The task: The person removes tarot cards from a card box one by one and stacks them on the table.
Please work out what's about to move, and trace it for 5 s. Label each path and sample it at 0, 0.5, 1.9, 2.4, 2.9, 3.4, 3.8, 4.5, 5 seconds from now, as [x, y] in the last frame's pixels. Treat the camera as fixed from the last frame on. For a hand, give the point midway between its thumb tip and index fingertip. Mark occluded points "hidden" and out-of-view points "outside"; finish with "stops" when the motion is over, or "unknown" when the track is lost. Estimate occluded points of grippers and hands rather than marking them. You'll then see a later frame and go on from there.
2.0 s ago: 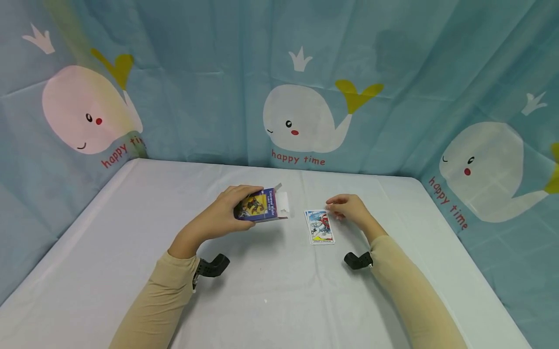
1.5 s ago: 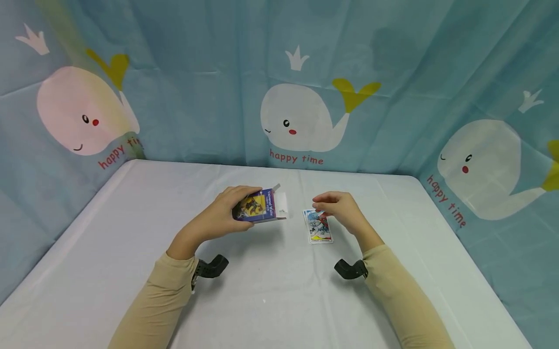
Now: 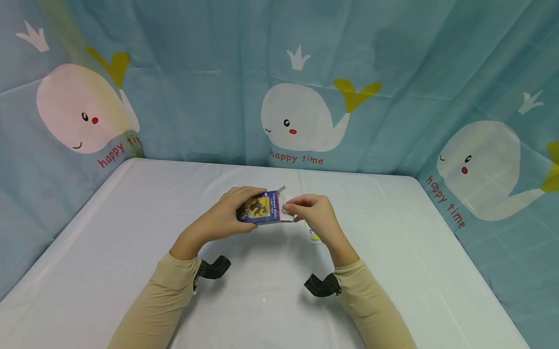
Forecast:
purple tarot card box: [259, 207] [261, 208] [255, 204] [255, 203] [253, 201] stops
tarot card with blue sky and robed figure: hidden hidden [277, 203] [277, 202] [281, 200] [286, 198] [291, 195] [298, 192] [305, 188]
right hand: [279, 206] [278, 210] [293, 201] [293, 201] [295, 200] [302, 198] [307, 195] [317, 191] [325, 187]

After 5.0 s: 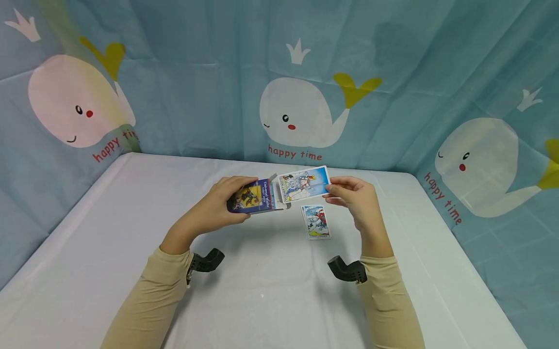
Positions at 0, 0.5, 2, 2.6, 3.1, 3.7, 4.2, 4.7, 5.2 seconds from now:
tarot card with blue sky and robed figure: [304, 184] [312, 181] [318, 192] [319, 198] [317, 203] [318, 210] [320, 212] [319, 217] [317, 220]
right hand: [324, 184] [331, 181] [334, 184] [331, 184] [327, 187] [322, 190] [320, 195] [318, 199] [315, 203]

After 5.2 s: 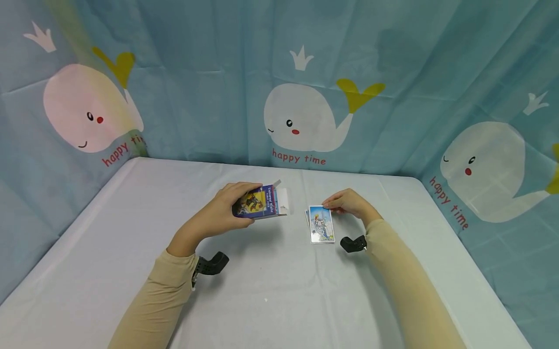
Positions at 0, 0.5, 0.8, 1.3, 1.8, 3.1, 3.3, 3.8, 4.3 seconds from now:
right hand: [319, 207] [317, 209] [317, 210] [318, 211] [318, 210] [321, 205] [320, 204] [310, 203] [299, 201]

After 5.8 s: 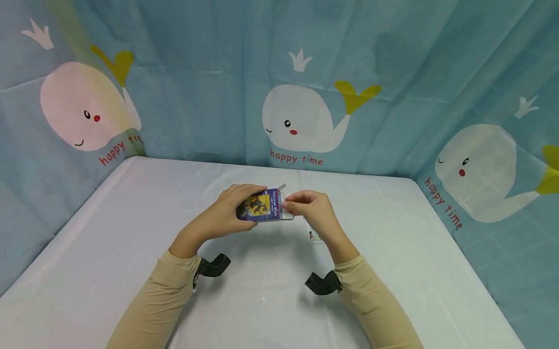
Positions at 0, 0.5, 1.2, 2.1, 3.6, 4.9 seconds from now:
tarot card with figure carrying wands: hidden hidden [284, 204] [287, 204] [298, 198] [321, 202]
right hand: [279, 203] [277, 207] [283, 206] [292, 205] [314, 207] [340, 194]

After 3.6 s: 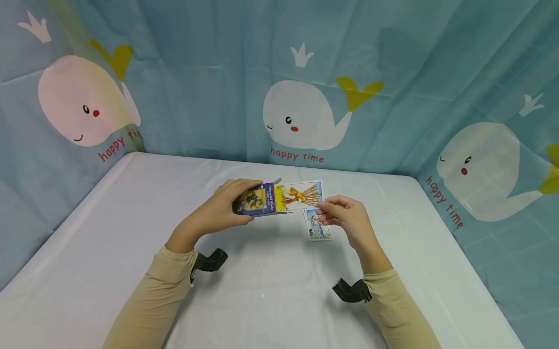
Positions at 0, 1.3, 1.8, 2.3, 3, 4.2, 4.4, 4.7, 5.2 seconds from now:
tarot card with figure carrying wands: [299, 196] [322, 200] [321, 206] [320, 209] [319, 212] [319, 219] stops
right hand: [314, 205] [341, 192] [338, 194] [334, 195] [329, 196] [321, 201] [321, 202] [320, 205] [319, 207]

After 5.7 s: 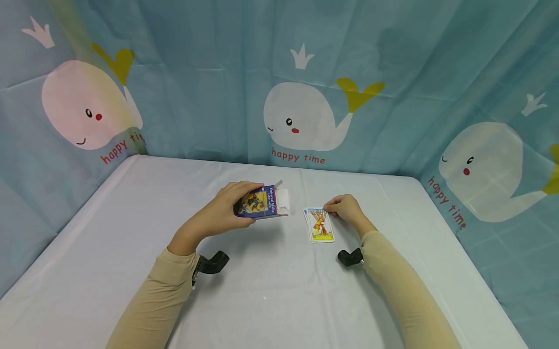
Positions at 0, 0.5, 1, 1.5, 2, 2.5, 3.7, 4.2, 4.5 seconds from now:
purple tarot card box: [256, 201] [256, 202] [257, 200] [253, 198] [240, 200] [234, 205] [234, 211] stops
left hand: [253, 203] [253, 203] [252, 201] [246, 200] [233, 201] [228, 205] [226, 210] [261, 199] [289, 212]
right hand: [320, 209] [324, 209] [332, 205] [331, 208] [330, 209] stops

